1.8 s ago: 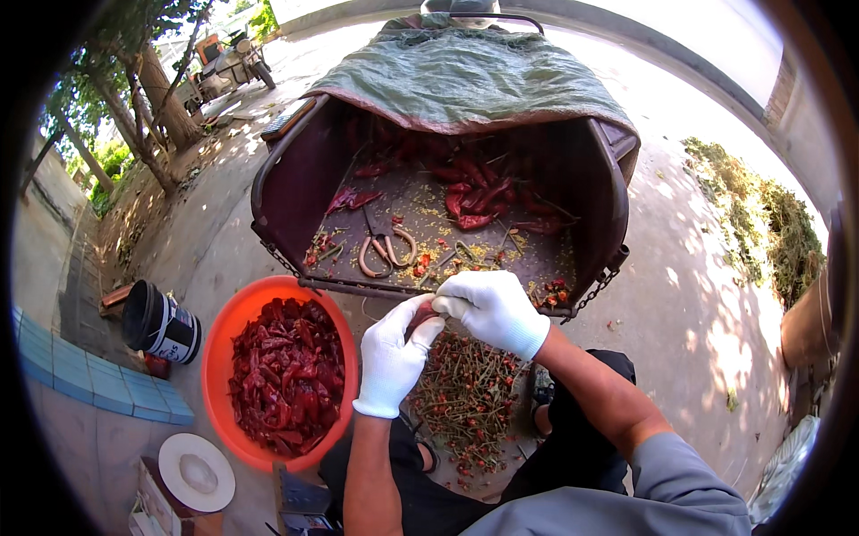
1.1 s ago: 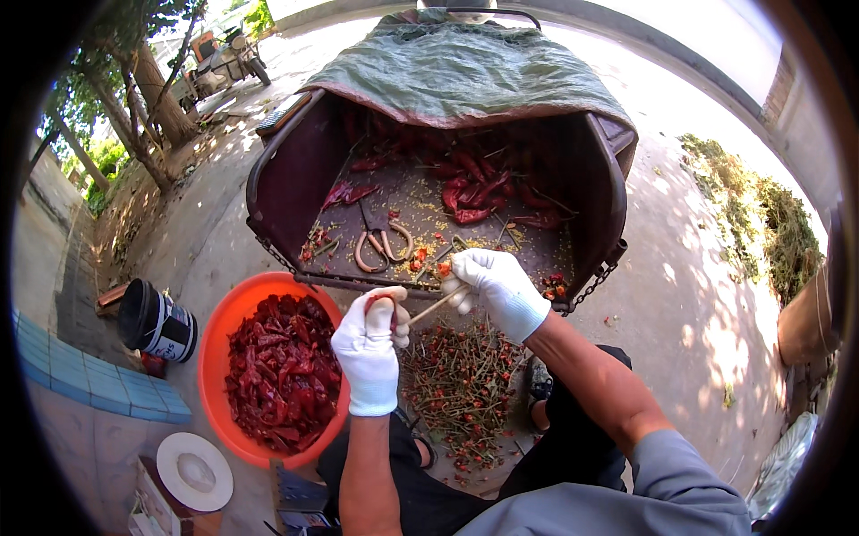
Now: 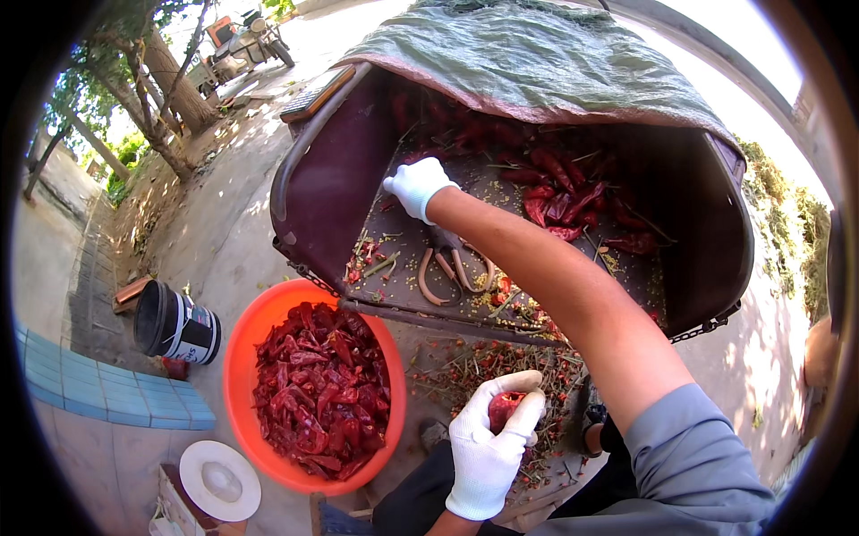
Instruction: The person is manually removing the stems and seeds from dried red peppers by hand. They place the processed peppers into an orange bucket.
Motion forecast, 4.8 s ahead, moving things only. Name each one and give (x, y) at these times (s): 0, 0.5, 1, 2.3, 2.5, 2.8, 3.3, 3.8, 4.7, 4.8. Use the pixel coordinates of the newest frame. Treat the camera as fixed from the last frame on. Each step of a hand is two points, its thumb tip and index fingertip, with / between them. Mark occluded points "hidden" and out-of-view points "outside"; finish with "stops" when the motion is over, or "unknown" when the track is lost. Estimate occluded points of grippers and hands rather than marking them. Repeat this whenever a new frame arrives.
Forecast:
dried red pepper: (505, 409) (504, 405) (509, 390) (545, 381) (543, 391) (524, 381) (518, 386) (493, 405) (466, 401) (468, 400)
dried red pepper: (389, 201) (446, 193) (527, 186) (601, 338) (594, 381) (574, 377) (564, 390) (550, 397) (508, 408) (510, 408)
dried red pepper: hidden hidden hidden hidden hidden hidden (610, 282) (593, 291) (585, 260) (587, 260)
left hand: (538, 395)/(532, 378) (537, 389)/(531, 373) (545, 378)/(540, 360) (565, 368)/(559, 320) (576, 383)/(559, 324) (564, 378)/(533, 329) (553, 384)/(532, 362) (542, 378)/(528, 373) (518, 375)/(510, 376) (521, 375)/(512, 375)
right hand: (408, 195)/(397, 188) (454, 169)/(446, 164) (556, 208)/(540, 191) (595, 298)/(587, 297) (579, 334)/(571, 335) (571, 353)/(554, 334) (564, 373)/(556, 358) (602, 288)/(583, 274) (585, 231)/(592, 223) (590, 227)/(596, 220)

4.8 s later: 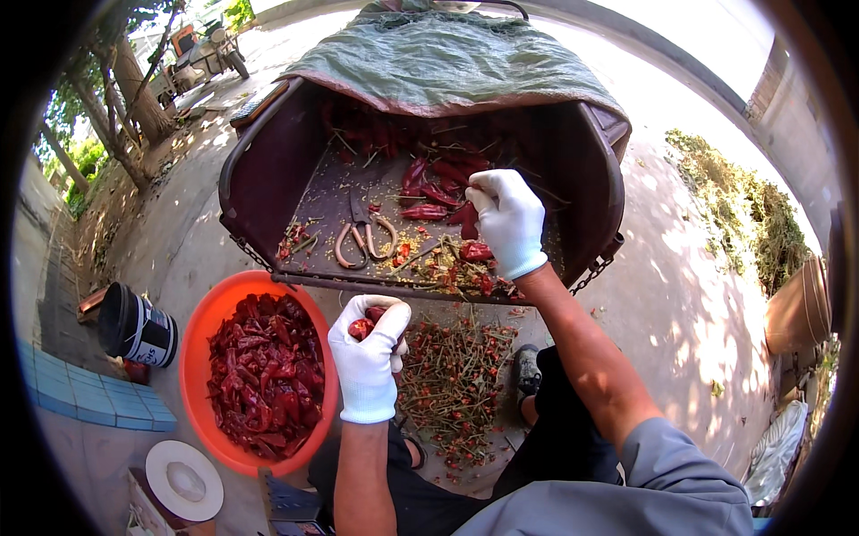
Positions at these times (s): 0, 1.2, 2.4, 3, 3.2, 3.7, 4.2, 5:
dried red pepper: (360, 328) (371, 332) (399, 334) (396, 338) (394, 339) (358, 335) (418, 338) (399, 335)
dried red pepper: (464, 217) (422, 350) hidden hidden hidden (403, 371) (411, 378) (422, 388)
dried red pepper: (475, 251) (473, 250) (422, 313) (414, 335) (411, 318) (380, 319) hidden hidden
long dried red pepper: hidden hidden (511, 239) (511, 239) (511, 239) (502, 233) (424, 295) (418, 315)
left hand: (402, 306)/(396, 308) (412, 315)/(413, 310) (434, 319)/(419, 300) (418, 329)/(417, 322) (420, 321)/(411, 313) (395, 314)/(392, 308) (442, 329)/(427, 286) (429, 322)/(419, 309)
right hand: (469, 192)/(474, 186) (491, 248)/(490, 241) (442, 309)/(434, 296) (428, 317)/(439, 319) (430, 295)/(435, 316) (520, 254)/(524, 237) (448, 277)/(449, 293) (431, 309)/(449, 310)

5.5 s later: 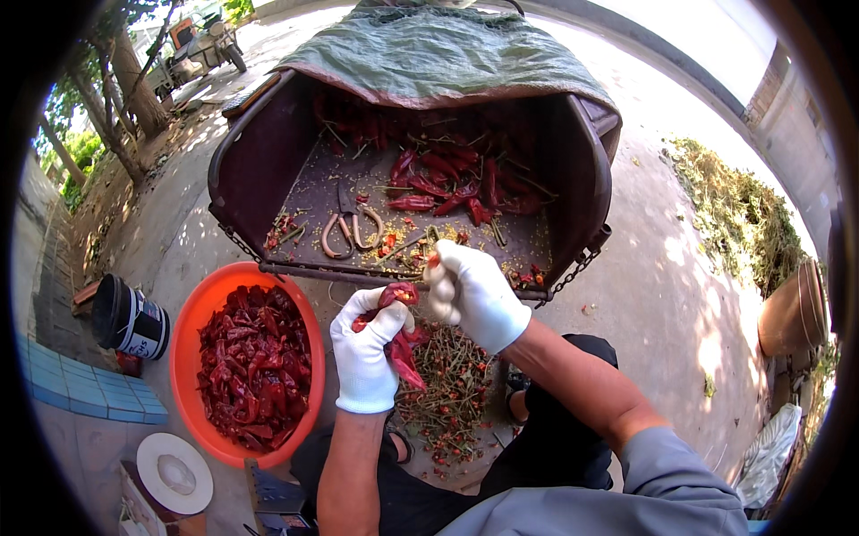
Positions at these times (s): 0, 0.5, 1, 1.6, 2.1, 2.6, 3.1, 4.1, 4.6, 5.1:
dried red pepper: (362, 323) (369, 318) (358, 316) (320, 178) hidden hidden hidden hidden hidden hidden
dried red pepper: hidden hidden hidden hidden hidden (456, 214) (437, 239) (401, 302) (406, 305) (398, 312)
left hand: (397, 304)/(396, 297) (339, 279)/(357, 278) (317, 288)/(347, 284) (319, 290)/(342, 274) (323, 299)/(341, 284) (346, 291)/(365, 277) (366, 278)/(373, 264) (407, 308)/(392, 275) (429, 316)/(405, 281) (425, 308)/(411, 290)
right hand: (445, 241)/(437, 271) (370, 357)/(373, 271) (359, 346)/(360, 287) (296, 213)/(312, 181) (423, 215)/(412, 196) (474, 209)/(464, 197) (448, 231)/(435, 218) (403, 289)/(422, 286) (416, 299)/(416, 291) (419, 301)/(415, 293)

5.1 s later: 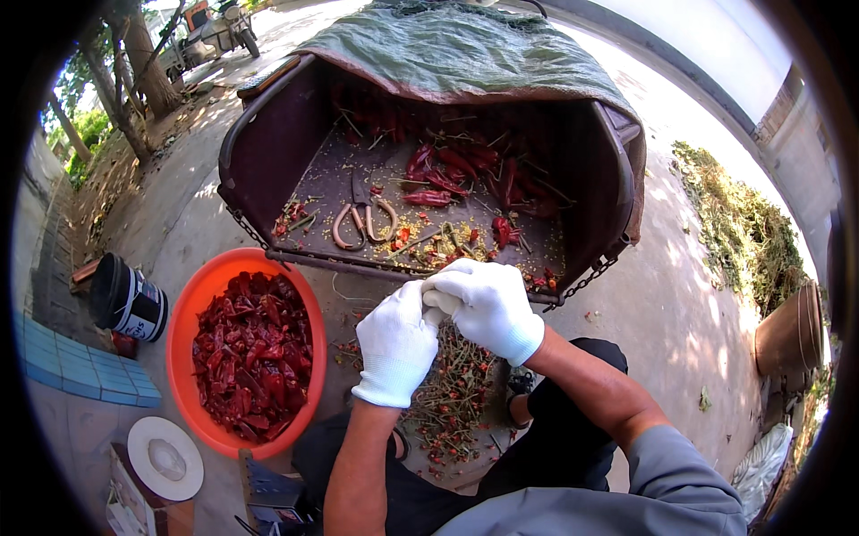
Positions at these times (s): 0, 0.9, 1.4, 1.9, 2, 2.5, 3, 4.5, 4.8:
dried red pepper: (411, 308) (395, 322) (393, 302) (389, 322) (394, 324) (371, 309) hidden (391, 364) hidden
small red pepper piece: (505, 230) (501, 228) (439, 261) (417, 279) (429, 287) (404, 324) hidden hidden hidden
dried red pepper: (509, 182) (509, 182) (509, 182) (509, 182) (511, 175) (445, 203) (377, 295) (373, 320) (364, 322)
pepper stem: hidden hidden hidden hidden hidden (443, 156) (388, 263) (413, 243) (398, 263)
left hand: (438, 306)/(424, 287) (408, 285)/(407, 275) (425, 281)/(418, 270) (405, 279)/(405, 279) (413, 283)/(412, 282) (413, 281)/(398, 275) (412, 287)/(401, 282) (394, 285)/(397, 294) (395, 287)/(396, 287)
right hand: (433, 298)/(430, 290) (503, 237)/(498, 218) (454, 269)/(456, 235) (493, 217)/(491, 192) (500, 215)/(502, 193) (473, 235)/(471, 225) (429, 304)/(422, 282) (424, 249)/(421, 257) (407, 280)/(406, 262)

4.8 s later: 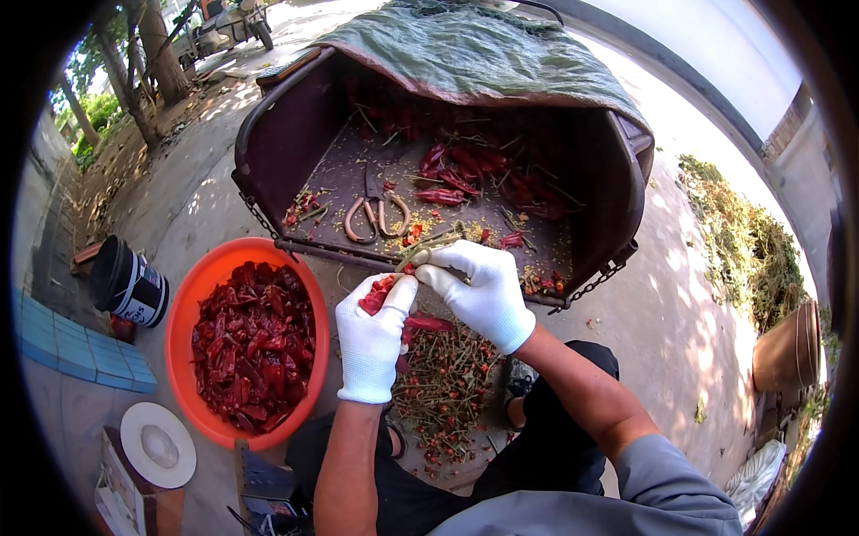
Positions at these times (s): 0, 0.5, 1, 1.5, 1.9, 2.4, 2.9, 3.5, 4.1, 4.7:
pepper stem: (413, 256) (424, 276) (406, 267) (442, 233) (432, 252) (426, 287) hidden hidden hidden hidden
dried red pepper: (440, 196) (440, 196) (440, 196) (440, 196) (440, 196) (440, 196) (439, 193) (457, 216) (408, 259) (405, 275)
dried red pepper: hidden hidden hidden hidden (462, 180) (462, 180) (453, 181) (466, 209) (445, 217) (426, 265)
left hand: (409, 280)/(410, 280) (404, 293)/(408, 292) (394, 287)/(402, 294) (231, 300)/(190, 278) (366, 278)/(360, 262) (397, 276)/(386, 268) (404, 282)/(396, 274) (432, 281)/(426, 242) (394, 247)/(395, 241) (431, 275)/(407, 246)
right hand: (421, 273)/(421, 256) (421, 295)/(417, 281) (416, 275)/(409, 281) (461, 231)/(452, 236) (439, 251)/(432, 260) (432, 294)/(442, 294) (458, 208)/(458, 195) (468, 218)/(470, 221) (455, 260)/(453, 244) (442, 313)/(430, 308)

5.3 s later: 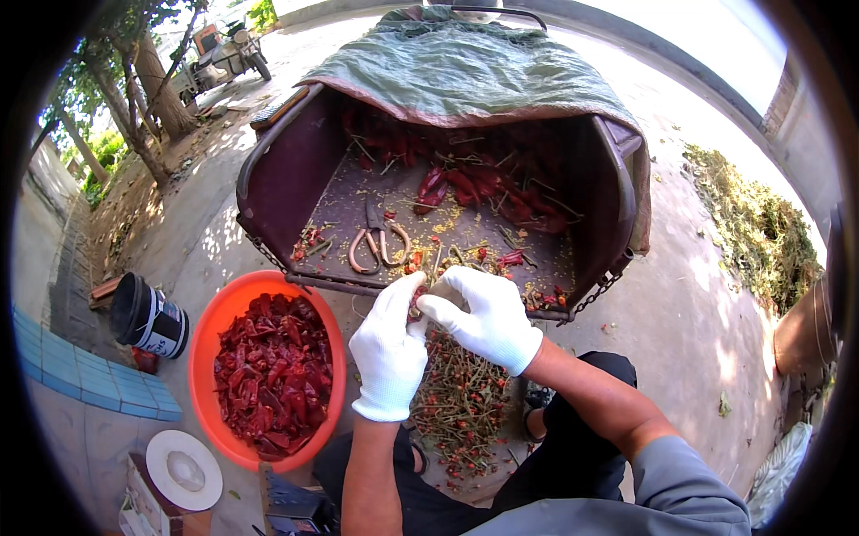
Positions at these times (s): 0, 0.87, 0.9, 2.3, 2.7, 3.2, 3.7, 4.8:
dried red pepper: (415, 306) (402, 316) (400, 318) (424, 303) hidden hidden hidden hidden
dried red pepper: (423, 313) (432, 335) (436, 334) (427, 358) hidden hidden hidden hidden
left hand: (420, 316)/(418, 276) (423, 306)/(426, 296) (421, 306)/(424, 297) (423, 316)/(422, 304) (278, 326)/(255, 301) (422, 313)/(416, 290) (421, 321)/(419, 309) (389, 310)/(384, 289)
right hand: (425, 305)/(441, 297) (444, 265)/(439, 281) (454, 253)/(448, 268) (434, 283)/(428, 291) (469, 247)/(464, 253) (426, 299)/(431, 290) (429, 292)/(427, 302) (514, 222)/(513, 211)

